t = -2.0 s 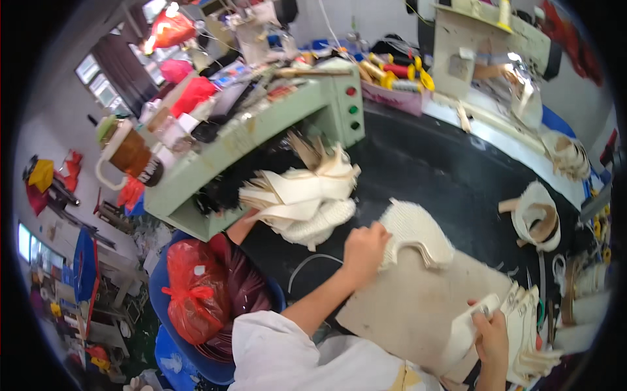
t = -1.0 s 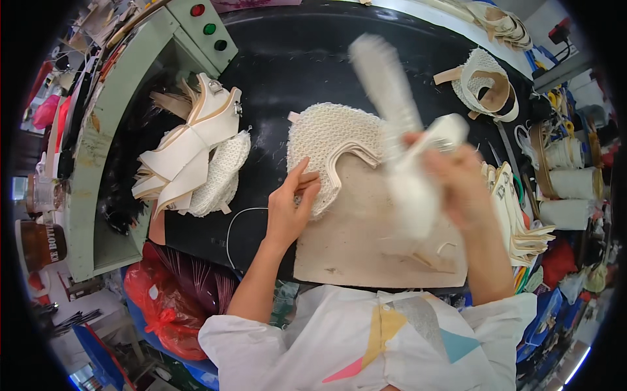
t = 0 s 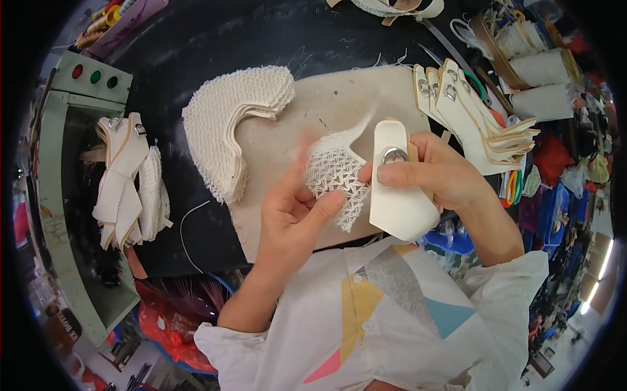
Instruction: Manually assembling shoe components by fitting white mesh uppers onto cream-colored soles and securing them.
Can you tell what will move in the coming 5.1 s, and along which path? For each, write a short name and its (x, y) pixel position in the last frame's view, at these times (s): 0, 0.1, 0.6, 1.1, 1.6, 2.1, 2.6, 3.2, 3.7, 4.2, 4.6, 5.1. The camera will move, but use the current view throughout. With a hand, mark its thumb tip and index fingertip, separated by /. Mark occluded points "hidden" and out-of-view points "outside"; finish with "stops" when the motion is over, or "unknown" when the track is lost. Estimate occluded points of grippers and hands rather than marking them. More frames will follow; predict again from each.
cream leather strap with buckle: (400, 200) (395, 200) (387, 201) (383, 201) (383, 215) (378, 212) (373, 211) (381, 215) (382, 191) (384, 194) (394, 201) (398, 140)
white mesh shoe upper: (335, 171) (329, 163) (317, 150) (307, 149) (304, 142) (325, 129) (334, 145) (349, 133) (339, 108) (319, 91) (345, 102) (345, 91)
left hand: (338, 193)/(319, 144) (335, 196)/(325, 156) (339, 195)/(336, 159) (348, 202)/(346, 162) (338, 224)/(329, 173) (343, 213)/(299, 148) (351, 193)/(352, 175) (356, 193)/(367, 172) (362, 185)/(362, 168) (361, 182)/(360, 170) (363, 189)/(363, 181) (359, 138)/(371, 141)
right hand: (384, 175)/(363, 172) (385, 171)/(363, 156) (387, 204)/(383, 187) (378, 196)/(373, 182) (381, 223)/(395, 203) (380, 186)/(386, 174) (398, 173)/(373, 157) (397, 179)/(380, 167) (386, 170)/(374, 155) (384, 152)/(380, 153) (389, 149)/(385, 151) (463, 154)/(398, 146)

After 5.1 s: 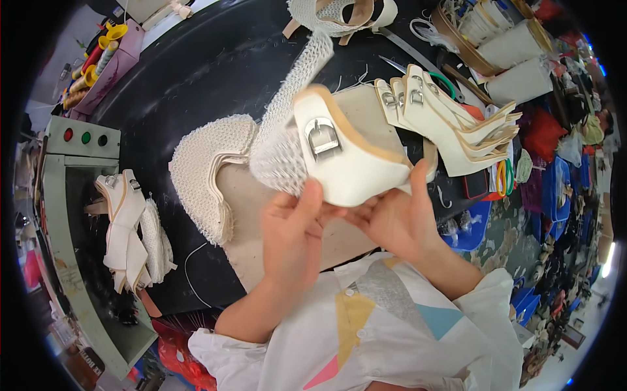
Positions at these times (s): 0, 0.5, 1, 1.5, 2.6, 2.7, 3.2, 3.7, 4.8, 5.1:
cream leather strap with buckle: (351, 171) (396, 230) (323, 230) (329, 246) (339, 204) (339, 204) (341, 206) (336, 208) (340, 234) (335, 217)
white mesh shoe upper: (279, 147) (296, 172) (294, 160) (267, 203) (245, 187) (246, 187) (246, 179) (252, 179) (275, 187) (269, 189)
left hand: (307, 181)/(323, 179) (303, 243)/(301, 250) (315, 193)/(325, 203) (332, 227)/(335, 236) (338, 192)/(339, 202) (338, 191)/(338, 202) (340, 194)/(340, 203) (320, 218)/(322, 205) (331, 254)/(337, 253) (301, 261)/(306, 248)
right hand: (423, 168)/(358, 173) (415, 195)/(380, 189) (350, 222)/(351, 193) (353, 242)/(349, 221) (366, 212)/(358, 199) (366, 217)/(360, 207) (356, 235)/(343, 227) (360, 210)/(349, 205) (360, 239)/(358, 231) (445, 209)/(440, 202)

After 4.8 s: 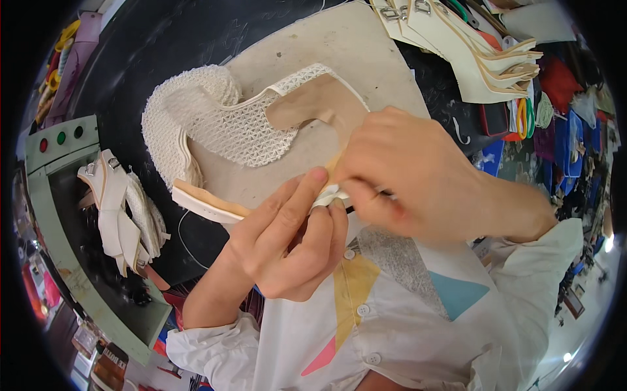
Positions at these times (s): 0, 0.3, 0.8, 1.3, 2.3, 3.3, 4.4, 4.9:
cream leather strap with buckle: (331, 181) (321, 159) (275, 144) (435, 216) (332, 218) (323, 206) (327, 188) (304, 118)
white mesh shoe upper: (235, 129) (232, 132) (201, 129) (198, 141) (239, 132) (253, 135) (233, 113) (339, 36)
left hand: (321, 209)/(329, 208) (286, 220)/(286, 205) (170, 161)/(157, 148) (158, 145)/(164, 138) (267, 160)/(288, 145) (267, 165)/(295, 151) (305, 192)/(307, 161) (205, 163)/(226, 154)
right hand: (360, 187)/(356, 176) (468, 146)/(461, 137) (365, 100)/(339, 75) (464, 112)/(411, 121) (347, 159)/(331, 156) (342, 144)/(331, 134) (359, 163)/(369, 129) (346, 138)/(328, 112)

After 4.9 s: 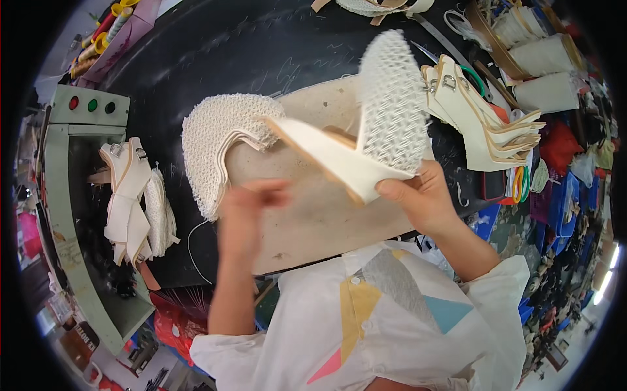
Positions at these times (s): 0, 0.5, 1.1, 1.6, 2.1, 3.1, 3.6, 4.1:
cream leather strap with buckle: (348, 166) (296, 195) (283, 44) outside (342, 5) outside stops
white mesh shoe upper: (392, 108) (380, 109) outside outside outside (318, 14) stops
cream leather strap with buckle: (468, 117) (468, 117) (468, 117) (468, 117) (468, 117) (474, 111) (534, 108) (432, 151)
left hand: (255, 183)/(272, 179) (363, 182)/(357, 169) (335, 105)/(311, 67) (361, 128)/(360, 114) outside (382, 49)/(382, 37) (452, 227)/(454, 198) (412, 170)/(429, 157)
right hand: (381, 191)/(370, 167) (379, 188)/(373, 172) (432, 62)/(428, 43) (375, 10)/outside (396, 19)/(390, 7) (463, 132)/(473, 108) (501, 137)/(523, 123) (459, 177)/(462, 173)

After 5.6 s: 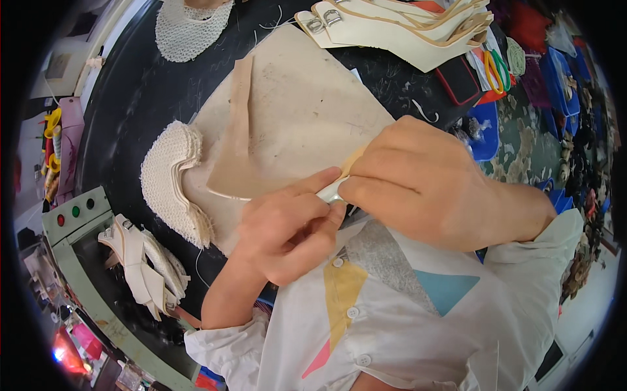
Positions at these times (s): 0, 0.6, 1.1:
cream leather strap with buckle: (318, 191) (293, 182) (376, 115)
left hand: (331, 207)/(326, 221) (299, 209)/(293, 215) (190, 208)/(176, 208)
right hand: (384, 208)/(366, 192) (462, 112)/(462, 110) (485, 53)/(439, 10)

